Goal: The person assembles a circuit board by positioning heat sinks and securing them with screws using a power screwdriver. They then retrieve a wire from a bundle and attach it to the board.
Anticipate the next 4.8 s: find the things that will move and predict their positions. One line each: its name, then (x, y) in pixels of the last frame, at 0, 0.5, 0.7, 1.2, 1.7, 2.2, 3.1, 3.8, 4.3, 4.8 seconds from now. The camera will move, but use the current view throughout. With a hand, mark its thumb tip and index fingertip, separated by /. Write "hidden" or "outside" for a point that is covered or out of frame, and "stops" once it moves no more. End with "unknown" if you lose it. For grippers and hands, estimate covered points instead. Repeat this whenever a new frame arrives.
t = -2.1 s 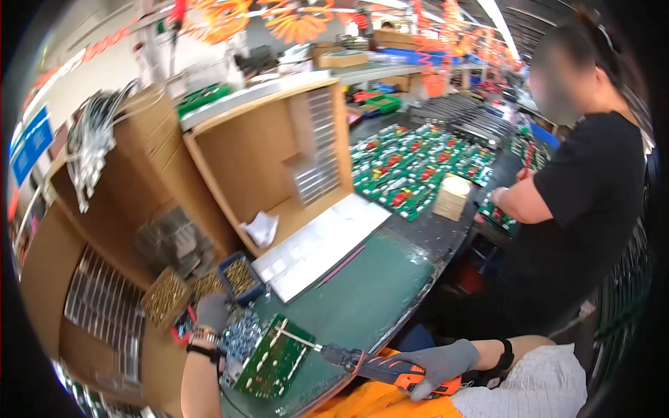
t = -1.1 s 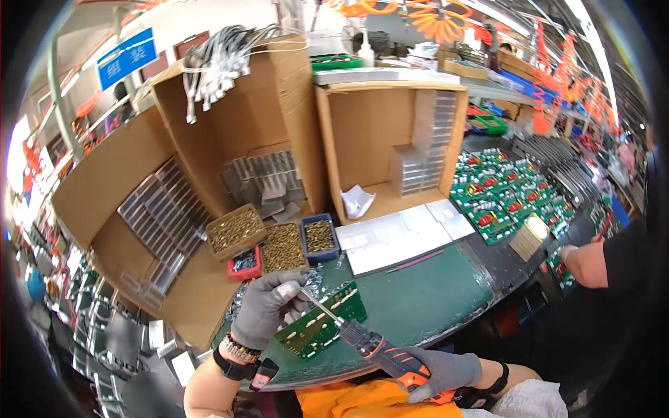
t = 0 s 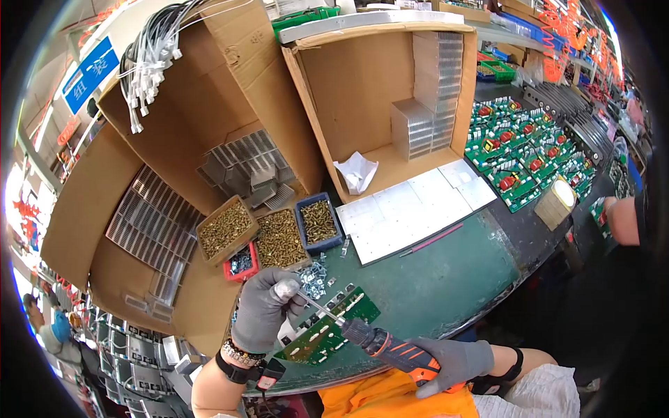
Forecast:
orange and black power screwdriver: (399, 353) (400, 344) (417, 318) (436, 306) (442, 341) (424, 382) (417, 381) (414, 380) (410, 384) (407, 389)
small aluminum heat sink: hidden hidden hidden hidden (266, 224) (298, 300) hidden hidden hidden hidden
brass screw: hidden hidden (327, 240) (370, 225) (360, 251) (331, 336) (333, 330) stops
left hand: (293, 281)/(294, 285) (314, 276)/(312, 274) (275, 200)/(264, 186) (272, 189)/(257, 180) (252, 211)/(256, 204) (294, 287)/(300, 283) (327, 322)/(324, 318) (324, 321)/(320, 313) stops
right hand: (415, 397)/(399, 355) (420, 387)/(403, 350) (431, 368)/(414, 333) (443, 350)/(434, 313) (449, 388)/(433, 343) outside/(431, 385) outside/(422, 384) (434, 416)/(423, 396) outside/(421, 403) outside/(420, 409)

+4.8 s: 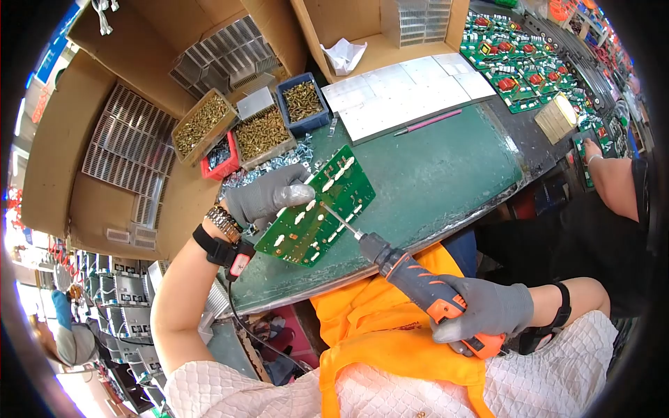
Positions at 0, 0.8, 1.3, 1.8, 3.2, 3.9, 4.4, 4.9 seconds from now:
orange and black power screwdriver: (418, 283) (452, 274) (442, 275) (453, 276) (437, 288) (430, 293) (436, 289) (449, 274)
left hand: (313, 193)/(305, 194) (269, 139)/(264, 128) (277, 139)/(275, 130) (262, 117)/(261, 116) (279, 172)/(290, 191) (263, 212)/(272, 209) (259, 222)/(266, 224) (254, 192)/(231, 142)
right hand: (438, 340)/(435, 314) (477, 333)/(460, 305) (469, 336)/(442, 297) (472, 340)/(446, 288) (467, 357)/(432, 284) (453, 360)/(429, 294) (460, 349)/(437, 286) (473, 337)/(446, 277)

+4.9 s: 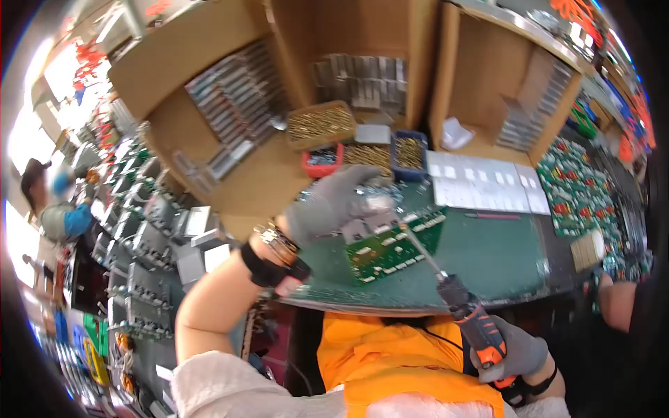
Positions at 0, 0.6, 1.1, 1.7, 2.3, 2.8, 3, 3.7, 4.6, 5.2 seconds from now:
orange and black power screwdriver: (478, 326) (448, 329) (438, 333) (441, 339) (498, 318) (473, 300) (463, 304) (453, 317) (464, 309) (489, 321)
wide aluminum heat sink: (216, 257) (216, 257) (216, 257) (216, 257) (216, 257) (216, 257) (216, 257) (216, 257) (223, 261) (375, 179)
brass screw: (398, 220) (382, 249) (383, 248) hidden hidden hidden hidden hidden hidden hidden
brass screw: hidden hidden hidden hidden hidden hidden hidden hidden (396, 208) (442, 213)
left hand: (395, 201)/(383, 156) (391, 233)/(382, 228) (395, 232)/(378, 226) (390, 238)/(375, 228) (378, 171)/(377, 166) (412, 172)/(417, 172) (385, 186)/(393, 194) (354, 228)/(358, 236) (220, 276)/(215, 241) (382, 162)/(373, 144)
right hand: (478, 380)/(472, 331) (447, 371)/(448, 334) (438, 379)/(438, 351) (447, 392)/(440, 373) (497, 367)/(490, 329) (469, 354)/(466, 299) (462, 355)/(456, 306) (461, 362)/(454, 318) (467, 361)/(458, 314) (485, 366)/(481, 319)

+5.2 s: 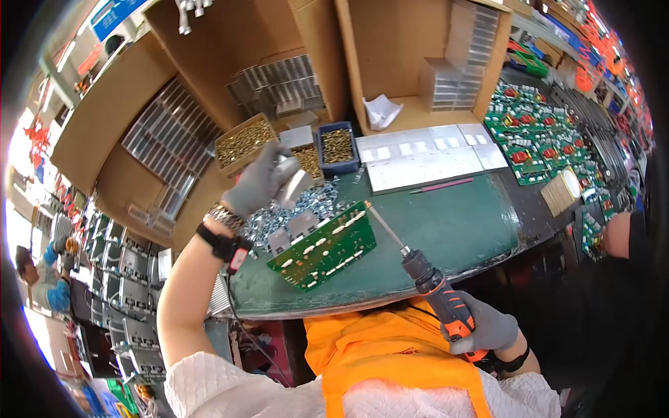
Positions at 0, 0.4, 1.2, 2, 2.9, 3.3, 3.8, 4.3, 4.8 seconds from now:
orange and black power screwdriver: (446, 303) (439, 299) (437, 294) (435, 293) (433, 292) (435, 288) (434, 287) (458, 298) (456, 291)
green circuit board: (326, 248) (326, 248) (325, 249) (324, 249) (325, 250) (324, 250) (323, 250) (339, 237) (339, 237)
wide aluminum heat sink: (293, 188) (337, 203) hidden hidden hidden hidden hidden (340, 200) (340, 200)
brass screw: (368, 205) (370, 223) (366, 219) (370, 215) (371, 215) hidden hidden hidden hidden
left hand: (293, 172)/(283, 155) (354, 190)/(345, 184) (351, 218)/(352, 199) (355, 214)/(348, 200) (361, 212)/(351, 201) (361, 210)/(351, 202) (362, 210)/(353, 201) (316, 168)/(310, 160) (296, 175)/(308, 163)
right hand: (449, 352)/(440, 301) (443, 339)/(437, 303) (445, 331)/(432, 301) (444, 333)/(429, 310) (439, 334)/(435, 310) (447, 334)/(438, 314) (441, 328)/(438, 315) (463, 347)/(449, 314) (456, 338)/(437, 295)

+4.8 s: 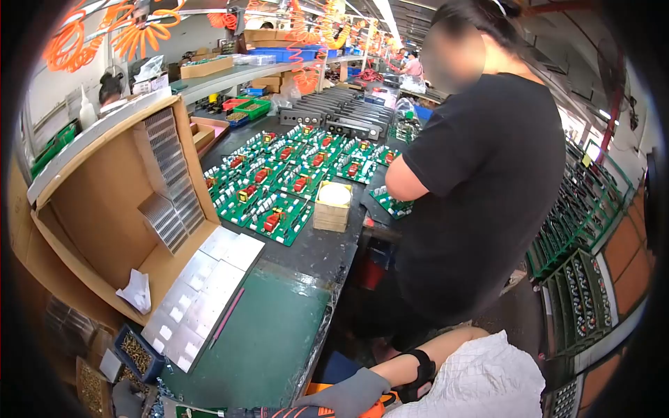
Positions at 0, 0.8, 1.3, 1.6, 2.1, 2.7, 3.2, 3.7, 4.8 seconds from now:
orange and black power screwdriver: (298, 413) (274, 405) (242, 417) outside outside outside outside outside (284, 409)
green circuit board: (197, 413) (197, 413) (197, 413) (197, 413) (197, 413) (197, 413) outside outside outside
wide aluminum heat sink: (170, 409) (170, 409) (170, 409) (170, 409) (170, 409) (170, 409) (171, 409) (170, 409) (223, 409)
left hand: (139, 395)/(135, 378) (129, 396)/(126, 394) (136, 409)/(136, 402) (132, 417)/outside outside outside outside/(162, 397) outside/(161, 397) outside
right hand: outside outside outside outside outside outside outside outside outside/(288, 409)

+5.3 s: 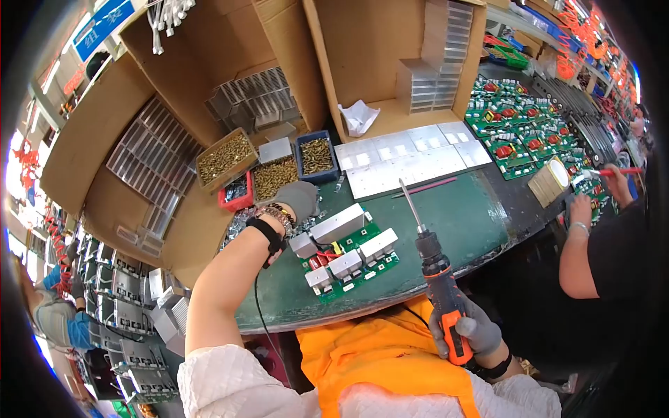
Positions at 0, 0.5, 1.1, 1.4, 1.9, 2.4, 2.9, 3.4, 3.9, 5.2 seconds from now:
orange and black power screwdriver: (444, 296) (413, 309) (410, 319) (410, 324) (423, 341) (417, 343) (404, 341) (399, 344) (396, 343) (415, 346)
green circuit board: (348, 256) (348, 256) (348, 256) (348, 256) (358, 264) (359, 254) (361, 255) (362, 255) (361, 255) (337, 254)
left hand: (310, 206)/(307, 203) (318, 214)/(317, 205) (328, 238)/(330, 226) (327, 242)/(330, 232) (345, 274)/(353, 247) (349, 274)/(349, 243) (343, 283)/(349, 244) (343, 279)/(348, 243) (342, 276)/(348, 242) (338, 279)/(338, 245)
right hand: (460, 322)/(435, 295) (414, 358)/(409, 308) (408, 364)/(407, 310) (406, 364)/(410, 312) (422, 380)/(418, 339) (415, 377)/(416, 343) (404, 372)/(403, 341) (401, 375)/(394, 348) (397, 377)/(393, 347) (413, 375)/(413, 350)

